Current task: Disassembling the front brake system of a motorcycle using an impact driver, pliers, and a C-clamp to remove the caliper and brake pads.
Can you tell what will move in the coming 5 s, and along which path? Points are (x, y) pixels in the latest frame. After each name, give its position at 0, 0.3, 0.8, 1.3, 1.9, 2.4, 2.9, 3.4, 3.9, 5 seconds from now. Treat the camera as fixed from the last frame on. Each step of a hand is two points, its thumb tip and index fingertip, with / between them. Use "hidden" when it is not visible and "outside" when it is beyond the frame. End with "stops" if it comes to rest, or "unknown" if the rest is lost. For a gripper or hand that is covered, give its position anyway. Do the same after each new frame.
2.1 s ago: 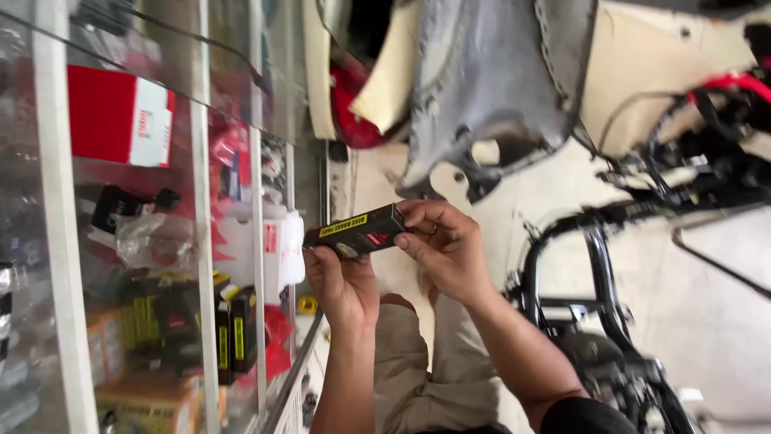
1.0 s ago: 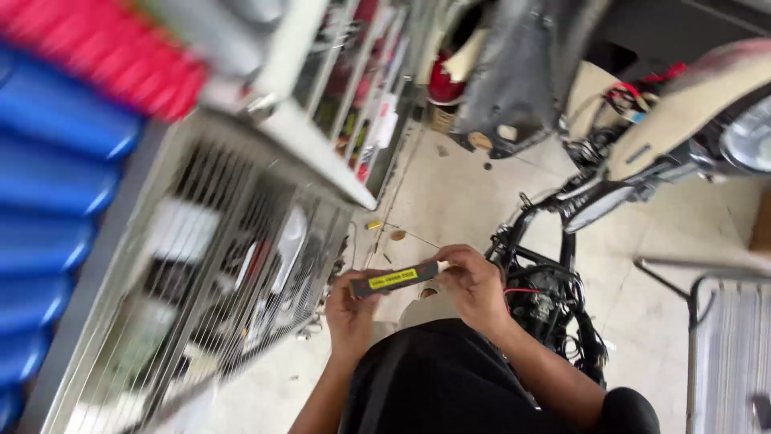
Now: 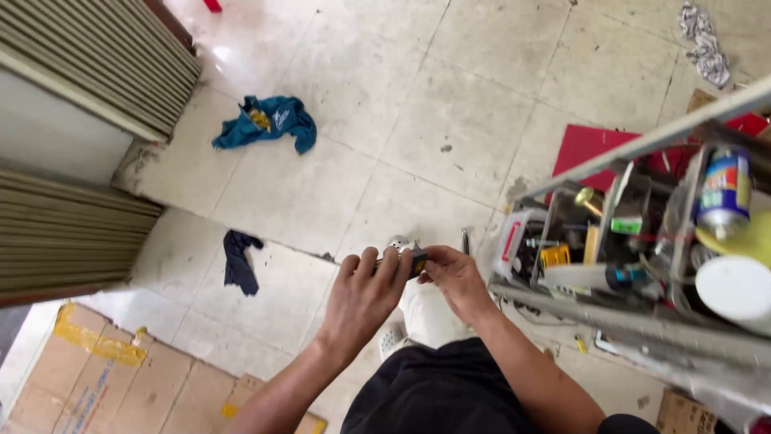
small black cardboard box: (404, 264) (417, 114) outside outside outside outside outside outside outside outside
left hand: (388, 263)/(404, 248) (406, 81)/(413, 91) outside outside outside outside outside outside outside outside
right hand: (427, 265)/(420, 253) (433, 117)/(422, 113) outside outside outside outside outside outside outside outside

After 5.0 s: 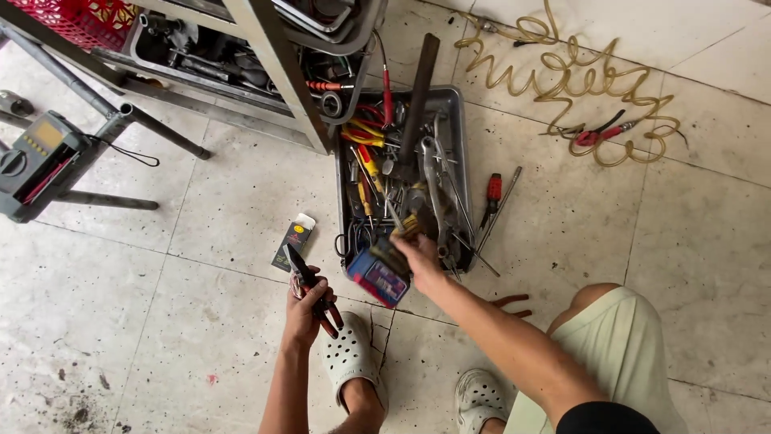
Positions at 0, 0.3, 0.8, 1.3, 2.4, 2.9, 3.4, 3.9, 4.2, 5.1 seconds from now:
brake pads in clear plastic bag: (296, 285) (305, 282) (288, 298) (270, 314) (272, 314) (273, 314) (276, 313) (276, 313) (276, 313) (253, 320)
red-handled pliers: (313, 289) (320, 285) (265, 335) (284, 307) (281, 323) (279, 323) (285, 316) (287, 316) (287, 315) (273, 319)
cordless impact driver: (395, 250) (376, 251) (294, 301) (301, 309) (298, 319) (292, 323) (297, 318) (296, 321) (296, 320) (270, 325)
chrome socket: hidden hidden hidden hidden hidden hidden (383, 237) (435, 212) (423, 218) (299, 297)
left hand: (327, 282)/(317, 271) (332, 272)/(333, 266) (298, 336)/(281, 319) (305, 329)/(267, 323) (319, 337)/(286, 327) (313, 339)/(281, 327) (315, 337)/(279, 325) (317, 336)/(280, 324) (315, 338)/(280, 324) (305, 310)/(289, 297)
right hand: (384, 235)/(397, 236) (368, 279)/(379, 255) (304, 313)/(305, 311) (341, 306)/(330, 316) (367, 278)/(360, 274) (398, 266)/(388, 262) (386, 239)/(379, 234) (435, 214)/(425, 211) (425, 216)/(419, 215) (303, 326)/(311, 305)

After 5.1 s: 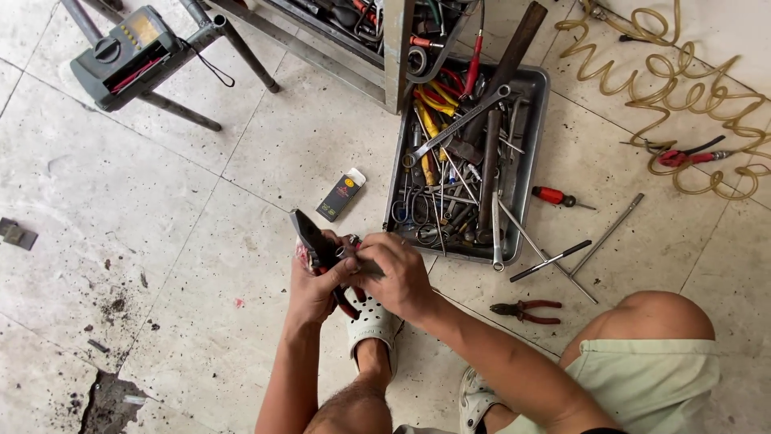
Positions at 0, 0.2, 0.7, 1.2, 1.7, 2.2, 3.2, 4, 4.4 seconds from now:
brake pads in clear plastic bag: (302, 256) (279, 253) (324, 254) (360, 255) (588, 260) hidden hidden outside outside
red-handled pliers: (323, 259) (302, 257) (280, 257) (343, 277) (555, 302) hidden hidden outside outside
cordless impact driver: (349, 256) (349, 256) (349, 256) (377, 274) hidden hidden hidden hidden outside
left hand: (354, 259)/(339, 243) (326, 258)/(312, 242) (301, 253)/(294, 232) (380, 296)/(368, 268) (672, 395)/(613, 281) unknown
right hand: (347, 273)/(359, 256) (405, 400)/(403, 379) (385, 331)/(389, 333) (341, 302)/(367, 251) (479, 364)/(492, 308) unknown

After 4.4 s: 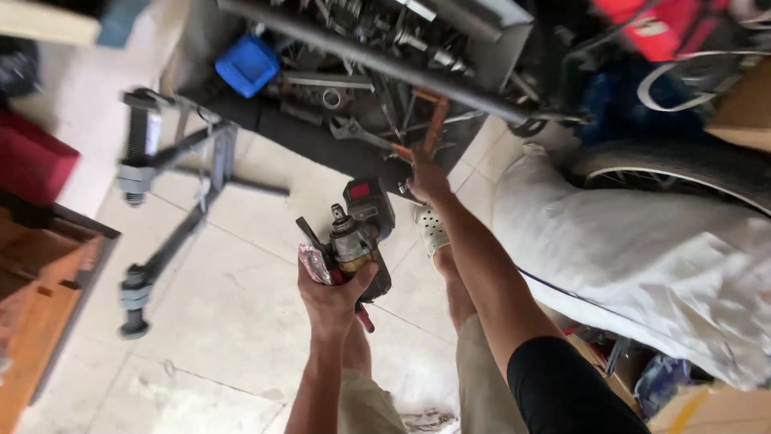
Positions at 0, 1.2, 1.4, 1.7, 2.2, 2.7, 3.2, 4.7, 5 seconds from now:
brake pads in clear plastic bag: (314, 263) outside outside outside outside outside outside outside outside
red-handled pliers: (330, 268) outside outside outside outside outside outside outside outside
cordless impact driver: (359, 239) outside outside outside outside outside outside outside outside
rusty orange C-clamp: (424, 130) (483, 325) outside hidden outside outside outside outside outside
left hand: (380, 264)/(332, 250) outside outside outside outside outside outside outside outside
right hand: (407, 182)/(412, 152) (501, 283)/(491, 275) outside outside outside outside outside outside outside

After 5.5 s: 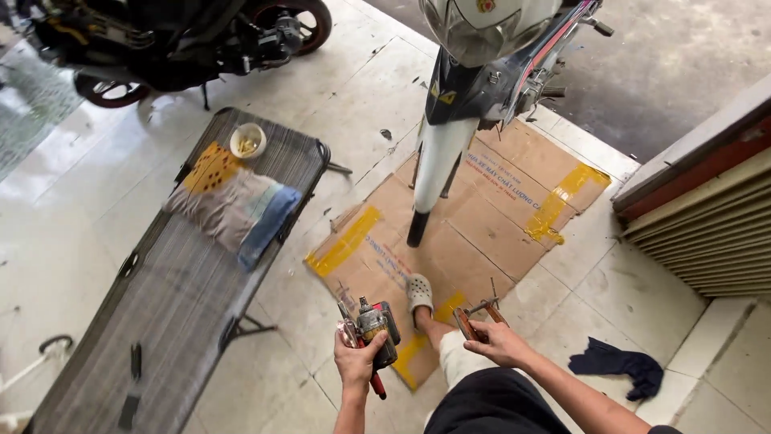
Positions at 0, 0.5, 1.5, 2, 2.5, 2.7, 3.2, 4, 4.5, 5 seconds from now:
brake pads in clear plastic bag: (348, 333) (302, 78) (380, 119) (369, 131) (375, 147) (372, 151) stops
red-handled pliers: (359, 344) (305, 92) (379, 122) (369, 138) (374, 157) stops
cordless impact driver: (377, 332) (332, 180) (383, 151) (384, 182) (386, 195) (390, 194) (394, 206) (400, 210) (400, 221) (421, 245)
rusty orange C-clamp: (479, 318) (355, 139) (391, 161) (377, 147) stops
left hand: (385, 332)/(360, 326) (337, 183)/(323, 179) (385, 155)/(386, 146) (383, 162)/(381, 158) (390, 176)/(384, 177) (390, 174)/(384, 183) (381, 183)/(385, 182) (401, 173)/(398, 176) (400, 187)/(392, 187) (417, 207)/(413, 210)
right hand: (465, 345)/(462, 329) (368, 231)/(375, 228) (387, 203)/(388, 197) (367, 170)/(383, 167) (369, 182)/(384, 178) (382, 199)/(396, 194) (384, 221)/(396, 215) (397, 232)/(408, 226) (400, 239)/(409, 233) (399, 233)/(405, 227)

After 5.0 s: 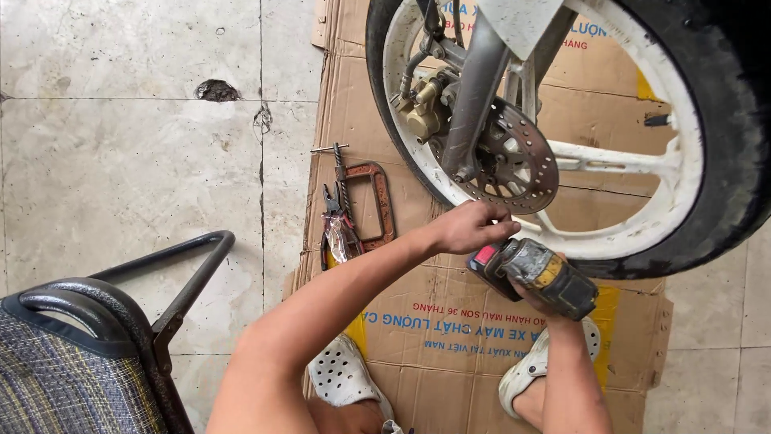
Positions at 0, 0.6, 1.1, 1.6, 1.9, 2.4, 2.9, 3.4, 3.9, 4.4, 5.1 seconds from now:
cordless impact driver: (542, 277) (471, 292) (492, 269) (413, 233) (402, 210) (404, 205) (379, 213) (384, 214) (361, 269) (374, 217) (358, 186)
chrome socket: (415, 232) (432, 245) (461, 197) (432, 166) (428, 161) (427, 158) (416, 162) (424, 146) (368, 221) (413, 145) hidden
left hand: (519, 228)/(501, 238) (459, 237)/(451, 246) (500, 211)/(474, 219) (441, 177)/(431, 199) (434, 216)/(402, 180) (417, 200)/(406, 177) (406, 226)/(394, 171) (443, 186)/(416, 134) (393, 211)/(395, 223) (422, 174)/(415, 156) (412, 137)/(415, 124)
right hand: (461, 285)/(462, 262) (468, 282)/(459, 263) (464, 259)/(472, 229) (405, 219)/(410, 209) (390, 225)/(418, 203) (371, 227)/(390, 208) (356, 243)/(365, 229) (377, 226)/(383, 209) (352, 277)/(363, 249) (359, 217)/(375, 205) (382, 197)/(392, 182)

